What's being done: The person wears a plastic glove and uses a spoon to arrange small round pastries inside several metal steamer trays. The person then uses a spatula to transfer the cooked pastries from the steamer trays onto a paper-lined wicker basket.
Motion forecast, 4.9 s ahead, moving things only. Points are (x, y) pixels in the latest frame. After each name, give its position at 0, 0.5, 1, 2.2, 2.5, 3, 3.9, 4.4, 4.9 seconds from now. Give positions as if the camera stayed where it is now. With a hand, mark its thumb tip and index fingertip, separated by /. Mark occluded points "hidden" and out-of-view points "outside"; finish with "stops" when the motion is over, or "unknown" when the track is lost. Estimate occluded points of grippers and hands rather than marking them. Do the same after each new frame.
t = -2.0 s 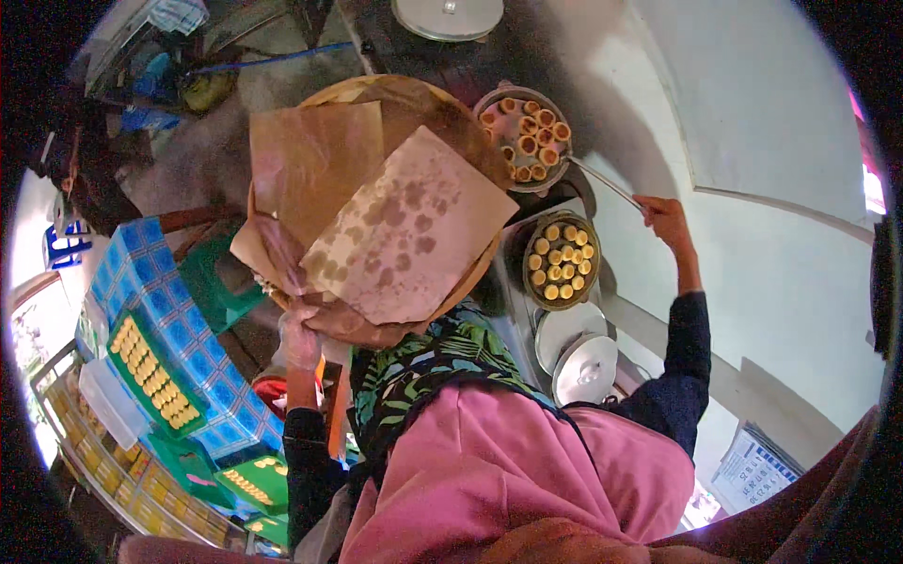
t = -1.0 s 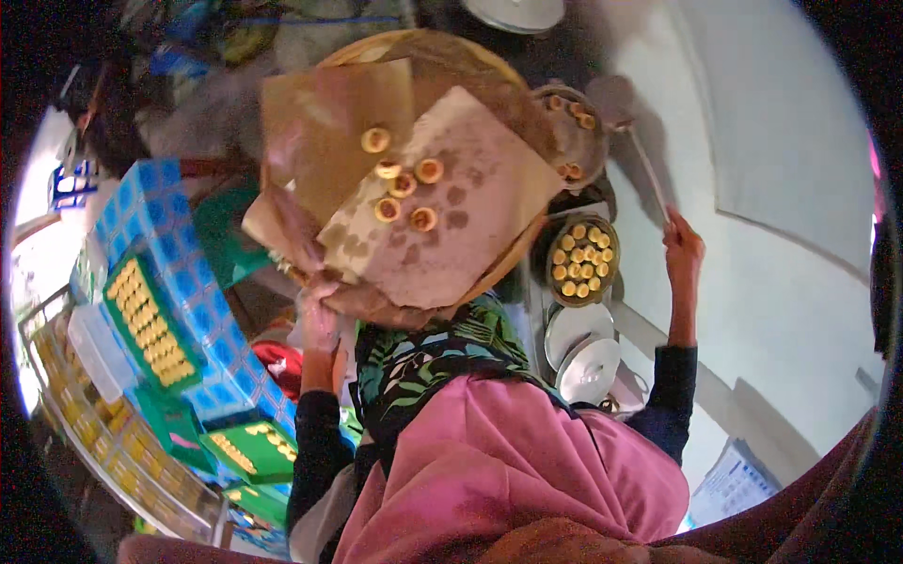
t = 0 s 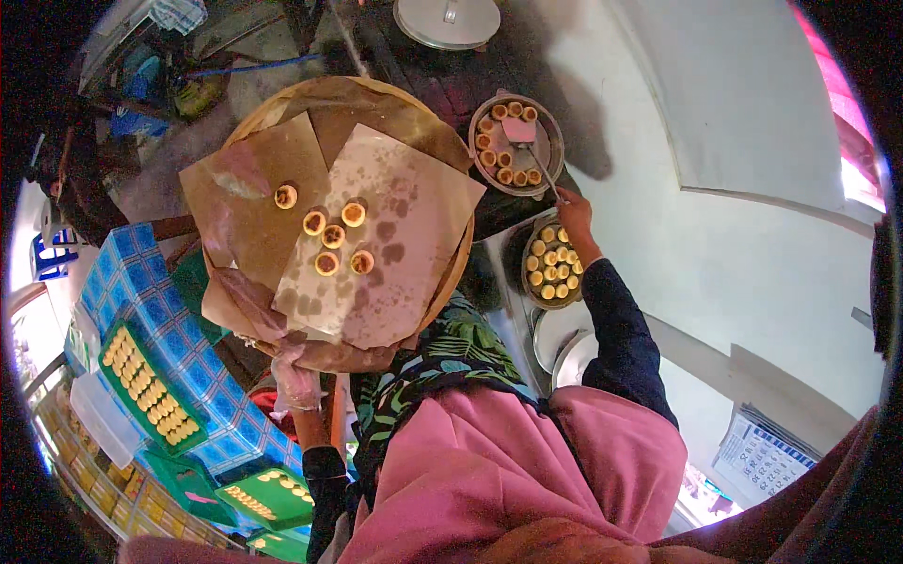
paper-lined wicker basket: (336, 223) (340, 229) (347, 222) (353, 225) (337, 238) (333, 241) (336, 238) (351, 230) (370, 223)
long-handled metal spatula: (538, 161) (534, 148) (553, 154) (551, 163) (586, 172) (557, 175) (550, 188) (583, 199) (545, 141)
batch of six browned pastries: (332, 235) (336, 238) (342, 230) (350, 239) (334, 250) (328, 254) (331, 248) (354, 239) (370, 241)
batch of three browned pastries: (514, 111) (514, 111) (514, 111) (365, 264) (357, 265) (336, 278) (341, 286) (355, 277) (374, 272)
batch of four browned pastries: (515, 173) (515, 173) (515, 173) (515, 173) (515, 173) (515, 173) (504, 166) (498, 180) (361, 191)
right hand: (557, 201)/(556, 188) (577, 171)/(570, 162) (587, 193)/(585, 180) (617, 235)/(602, 212) (631, 201)/(623, 189) (612, 190)/(606, 184) (598, 224)/(594, 214) (650, 256)/(645, 236) (614, 234)/(606, 206)

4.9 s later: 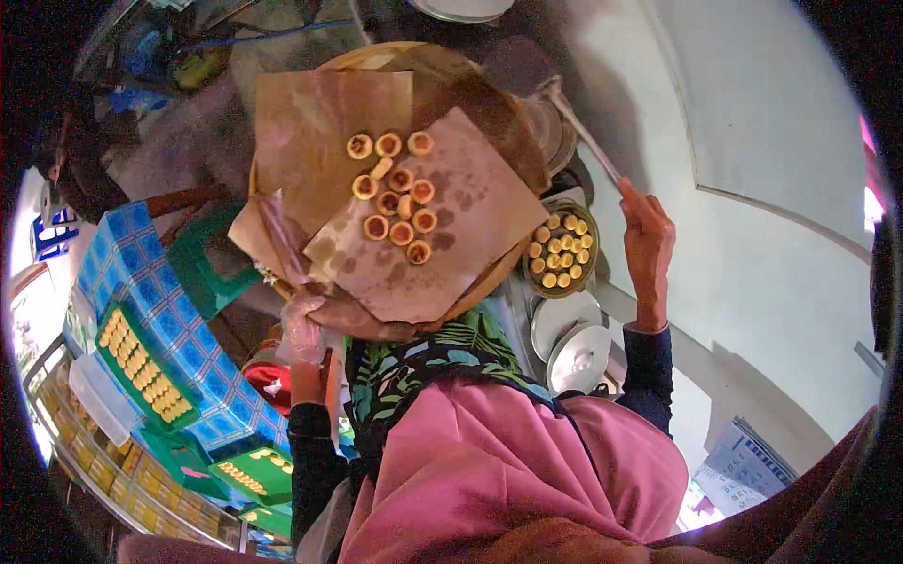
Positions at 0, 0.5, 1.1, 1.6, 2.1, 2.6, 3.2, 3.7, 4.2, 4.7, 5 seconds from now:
paper-lined wicker basket: (395, 189) (365, 198) (363, 203) (367, 207) (381, 196) (371, 207) (368, 201) (370, 194) (376, 198) (382, 203) (385, 203)
long-handled metal spatula: (571, 120) (565, 147) (528, 166) (562, 164) (487, 176) (605, 204) (606, 192) (592, 206) (583, 212) (607, 222) (574, 208)
batch of six browned pastries: (394, 206) (360, 213) (359, 212) (367, 209) (373, 209) (362, 219) (360, 213) (362, 207) (368, 209) (377, 210) (377, 210)
batch of three browned pastries: (411, 220) (378, 229) (378, 226) (389, 218) hidden hidden hidden hidden hidden hidden hidden
batch of four browned pastries: (387, 159) (351, 173) (349, 173) (358, 168) (361, 160) (345, 177) (344, 174) (349, 165) (360, 162) (381, 162) (384, 160)
batch of three browned pastries: (515, 110) (515, 110) (509, 115) (511, 127) (378, 190) (377, 194) (376, 187) (379, 181) (389, 186) (396, 194) (394, 195)
batch of six golden pastries: (562, 250) (562, 250) (562, 250) (562, 250) (562, 250) (562, 250) (562, 250) (562, 250) (567, 167) (573, 176) (473, 167)
left hand: (315, 300)/(317, 285) (307, 319)/(307, 301) (313, 319)/(313, 301) (313, 311)/(313, 296) (321, 314)/(313, 305) (308, 321)/(312, 306) (306, 318)/(313, 306) (307, 310)/(313, 293) (307, 309)/(309, 290) (305, 307)/(307, 300) (304, 303)/(305, 298)
right hand: (631, 209)/(625, 182) (600, 178)/(596, 174) (553, 212)/(551, 202) (600, 233)/(599, 213) (554, 271)/(540, 238) (618, 254)/(621, 235) (635, 213)/(634, 212) (632, 234)/(626, 230) (609, 247)/(606, 238) (647, 275)/(642, 260) (638, 275)/(632, 252)

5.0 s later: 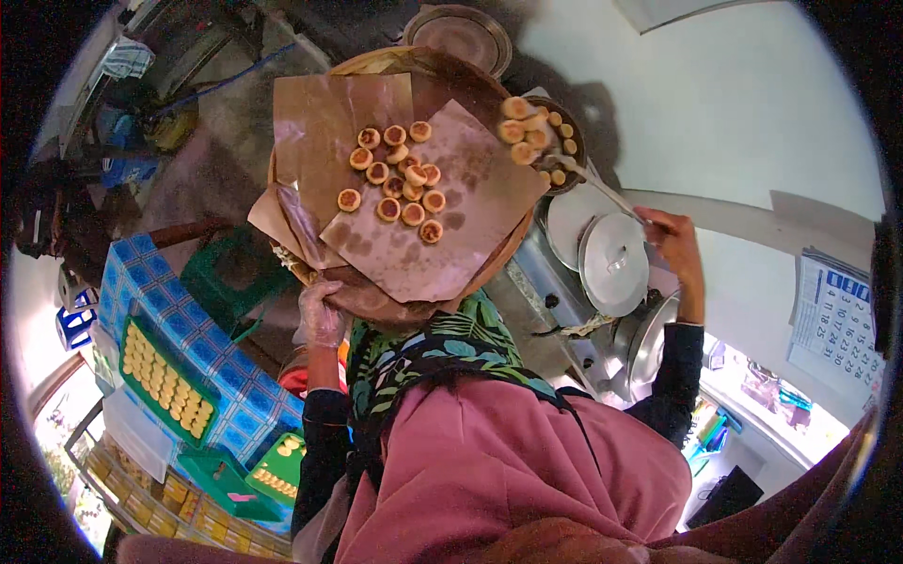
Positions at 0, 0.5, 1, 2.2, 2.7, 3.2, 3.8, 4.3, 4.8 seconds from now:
paper-lined wicker basket: (402, 185) (402, 183) (386, 180) (393, 181) (404, 175) (357, 156) (312, 179) (329, 175) (326, 181)
long-handled metal spatula: (581, 173) (617, 163) (579, 171) (597, 170) (535, 170) (625, 146) (605, 173) (580, 159) (550, 158)
batch of six browned pastries: (395, 192) (391, 195) (380, 193) (391, 188) (396, 183) (356, 187) (307, 194) (323, 188) (321, 193)
batch of four browned pastries: (394, 145) (384, 145) (365, 145) hidden hidden hidden hidden hidden hidden
batch of six golden pastries: (525, 128) (437, 153) (417, 144) (433, 148) (434, 131) (387, 126) (336, 125) (357, 122) (362, 131)
batch of five golden pastries: (556, 116) (556, 116) (556, 116) (565, 130) (451, 175) (408, 173) (371, 173) (392, 177) (386, 183)
batch of four golden pastries: (552, 161) (552, 161) (552, 161) (552, 161) (552, 161) (552, 161) (552, 161) (523, 128) (501, 133)
left hand: (332, 288)/(332, 284) (334, 295)/(337, 290) (336, 302)/(340, 288) (344, 294)/(343, 284) (350, 288)/(353, 284) (339, 286)/(345, 279) (312, 312)/(301, 309) (307, 309)/(305, 292) (297, 307)/(296, 289)
right hand: (647, 230)/(640, 210) (657, 213)/(651, 192) (594, 198)/(591, 200) (635, 209)/(629, 196) (630, 211)/(607, 192) (661, 177)/(663, 170) (639, 200)/(636, 194) (623, 187)/(618, 180) (590, 200)/(584, 190)

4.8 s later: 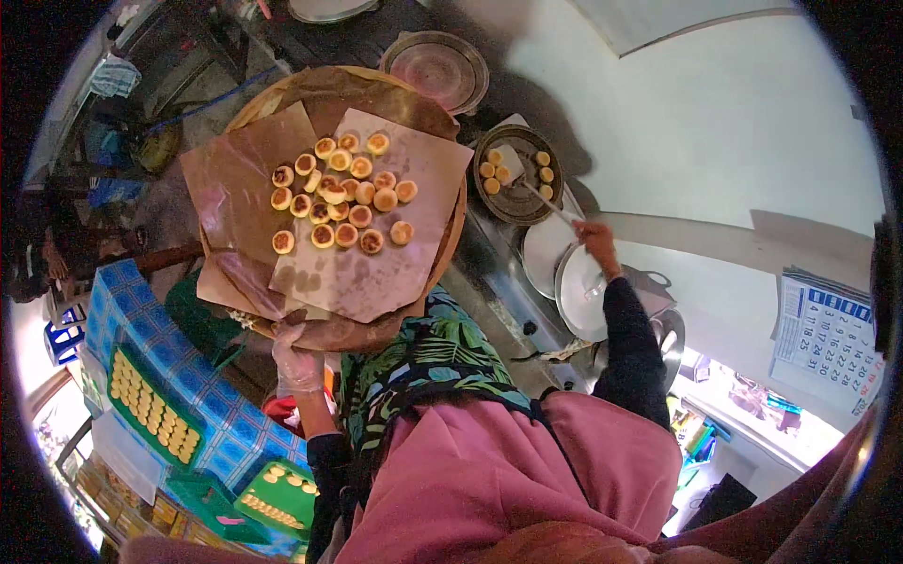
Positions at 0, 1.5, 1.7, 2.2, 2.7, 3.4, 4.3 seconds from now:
paper-lined wicker basket: (332, 207) (296, 213) (273, 228) (108, 430) (87, 453) (98, 474) hidden
long-handled metal spatula: (539, 195) (506, 121) (488, 62) (331, 84) (284, 157) (307, 192) (555, 250)
left hand: (296, 329)/(296, 312) (313, 346)/(312, 344) (321, 355)/(307, 354) (193, 481)/(190, 482) (135, 483)/(134, 483) (133, 493)/(128, 482) (251, 245)/(279, 229)
right hand: (577, 232)/(572, 223) (543, 160)/(536, 139) (504, 137)/(494, 122) (404, 135)/(391, 128) (336, 181)/(331, 176) (361, 215)/(361, 211) (541, 269)/(537, 267)

